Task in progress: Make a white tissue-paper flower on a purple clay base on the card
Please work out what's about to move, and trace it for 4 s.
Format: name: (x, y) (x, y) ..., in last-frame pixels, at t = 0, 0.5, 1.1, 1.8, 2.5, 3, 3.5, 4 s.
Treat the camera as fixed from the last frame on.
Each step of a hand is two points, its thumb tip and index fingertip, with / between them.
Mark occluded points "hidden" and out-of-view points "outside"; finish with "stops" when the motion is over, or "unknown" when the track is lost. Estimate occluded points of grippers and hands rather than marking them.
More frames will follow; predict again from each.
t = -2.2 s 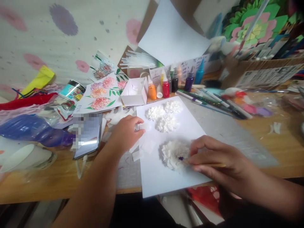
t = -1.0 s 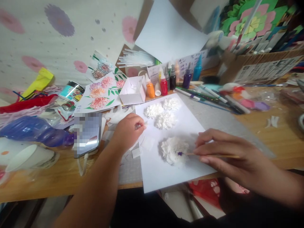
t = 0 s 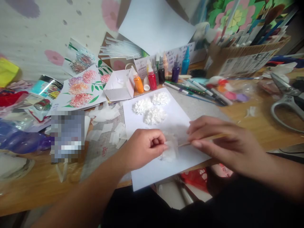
wooden sculpting tool: (201, 140) (187, 152) (196, 145) (200, 142) (213, 129) (200, 151) (188, 163) (197, 143)
white tissue square: hidden hidden hidden hidden hidden (143, 127) (161, 146) (165, 146)
left hand: (166, 146)/(162, 150) (160, 148)/(162, 151) (161, 152)/(164, 153) (168, 162)/(176, 162) (148, 185)/(149, 190) (143, 129)/(140, 123) (159, 138)/(158, 134) (159, 143)/(160, 141)
right hand: (194, 144)/(190, 147) (178, 154)/(174, 155) (188, 149)/(185, 152) (195, 143)/(191, 148) (211, 126)/(206, 133) (189, 154)/(181, 155) (183, 167)/(168, 164) (190, 149)/(181, 143)

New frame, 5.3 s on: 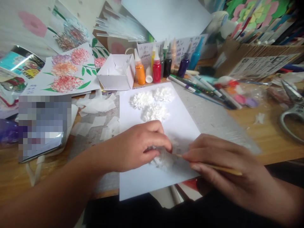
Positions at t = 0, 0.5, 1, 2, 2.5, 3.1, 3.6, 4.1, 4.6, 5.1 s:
wooden sculpting tool: (205, 164) (203, 175) (198, 190) (204, 190) (208, 176) (200, 169) (200, 173) (197, 177) (198, 177) (200, 181)
white tissue square: hidden hidden (126, 128) (177, 153) (176, 154) (172, 154) hidden hidden hidden hidden
left hand: (157, 151)/(169, 155) (152, 149)/(161, 156) (120, 130)/(127, 126) (171, 151)/(174, 146) (171, 151)/(174, 146) (161, 152)/(168, 154) (146, 137)/(150, 138) (126, 135)/(129, 134) (109, 137)/(118, 137) (110, 148)/(112, 147)
right hand: (194, 167)/(184, 165) (197, 176)/(184, 173) (197, 190)/(182, 183) (197, 188)/(182, 184) (199, 175)/(183, 170) (195, 171)/(185, 172) (194, 176)/(181, 176) (196, 180)/(181, 176) (195, 179)/(180, 176) (197, 183)/(180, 180)

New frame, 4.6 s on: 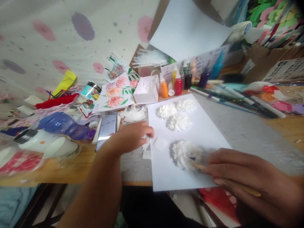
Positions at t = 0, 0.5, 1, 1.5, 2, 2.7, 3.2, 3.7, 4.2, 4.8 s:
wooden sculpting tool: (223, 178) (226, 182) (226, 183) (225, 183) (226, 183) (230, 184) (246, 176) (221, 172) (226, 169) (226, 156)
white tissue square: hidden hidden hidden hidden (148, 131) (199, 161) (200, 155) (198, 161) (196, 160) (194, 155)
left hand: (144, 139)/(149, 139) (145, 148)/(146, 147) (141, 141)/(141, 138) (143, 128)/(146, 128) (144, 129)/(150, 130) (188, 151)/(191, 155) (187, 153)/(193, 154) (187, 162)/(194, 161) (182, 173)/(194, 171) (186, 173)/(196, 163)
right hand: (220, 179)/(205, 175) (223, 183)/(205, 180) (222, 183)/(205, 177) (218, 186)/(203, 179) (219, 185)/(203, 179) (225, 182)/(208, 180) (233, 176)/(221, 173) (215, 170)/(205, 171) (215, 171)/(207, 170) (217, 156)/(214, 159)

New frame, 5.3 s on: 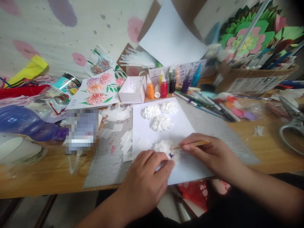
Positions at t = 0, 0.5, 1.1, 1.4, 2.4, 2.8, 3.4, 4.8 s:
wooden sculpting tool: (190, 145) (196, 144) (198, 149) (197, 150) (202, 149) (200, 151) (191, 151) (189, 142)
white tissue square: hidden hidden hidden (129, 136) (169, 149) (176, 151) (172, 153) (172, 151)
left hand: (165, 174)/(177, 165) (119, 137)/(121, 132) (122, 136)/(125, 139) (128, 139)/(131, 137) (173, 148)/(171, 145) (175, 149)/(176, 146) (165, 148)/(171, 146) (165, 164)/(172, 157)
right hand: (183, 146)/(180, 147) (191, 145)/(188, 151) (192, 149)/(187, 152) (194, 151)/(191, 158) (194, 149)/(192, 153) (193, 153)/(190, 156) (183, 152)/(179, 155) (182, 144)/(182, 149)

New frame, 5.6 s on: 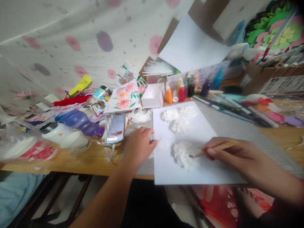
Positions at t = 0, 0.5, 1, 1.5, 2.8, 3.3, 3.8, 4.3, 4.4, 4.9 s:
wooden sculpting tool: (214, 149) (214, 149) (220, 145) (207, 155) (212, 150) (209, 146) (208, 147) (205, 148) (206, 148) (210, 149)
white tissue square: (156, 137) (158, 135) (195, 156) (189, 152) (186, 149) (185, 146) hidden hidden hidden hidden
left hand: (153, 140)/(153, 134) (156, 133)/(158, 135) (188, 155)/(191, 160) (181, 157)/(186, 157) (180, 166)/(186, 160) (185, 170)/(190, 159) (184, 171)/(190, 162) (186, 171)/(192, 164) (182, 169)/(186, 163) (150, 139)/(151, 139)
right hand: (206, 148)/(204, 157) (207, 149)/(207, 155) (212, 145)/(212, 154) (199, 154)/(197, 159) (205, 151)/(202, 154) (205, 149)/(200, 148) (200, 149)/(197, 149) (199, 148)/(197, 151) (199, 148)/(197, 151) (201, 149)/(199, 153)

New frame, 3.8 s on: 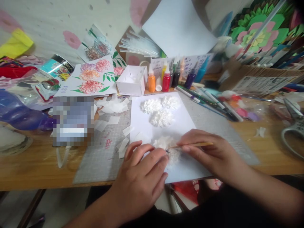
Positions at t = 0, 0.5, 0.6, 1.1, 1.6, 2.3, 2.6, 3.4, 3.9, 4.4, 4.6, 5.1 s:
wooden sculpting tool: (191, 146) (187, 145) (189, 146) (194, 148) (188, 146) (191, 144) (192, 148) (190, 147) (178, 144) (188, 145) (186, 143) (185, 143)
white tissue square: hidden hidden hidden (131, 133) (166, 149) hidden hidden hidden hidden hidden hidden hidden
white tissue square: hidden hidden hidden (140, 140) (140, 140) (140, 140) (143, 134) (167, 145) (164, 149) stops
left hand: (162, 172)/(170, 161) (165, 173)/(172, 164) (160, 171)/(166, 164) (125, 135)/(127, 134) (156, 148)/(158, 152) (126, 133)/(126, 134) (136, 136)/(138, 140) (162, 154)/(166, 160) (157, 157)/(163, 156) (161, 167)/(168, 158) (162, 167)/(168, 159) (164, 168)/(169, 157)
right hand: (183, 148)/(179, 148) (181, 146)/(178, 150) (182, 146)/(179, 150) (184, 149)/(181, 152) (181, 146)/(177, 149) (184, 145)/(180, 146) (183, 147)/(180, 150) (184, 147)/(181, 152) (174, 145)/(172, 151) (181, 145)/(181, 151) (179, 144)/(177, 148) (180, 142)/(178, 148)

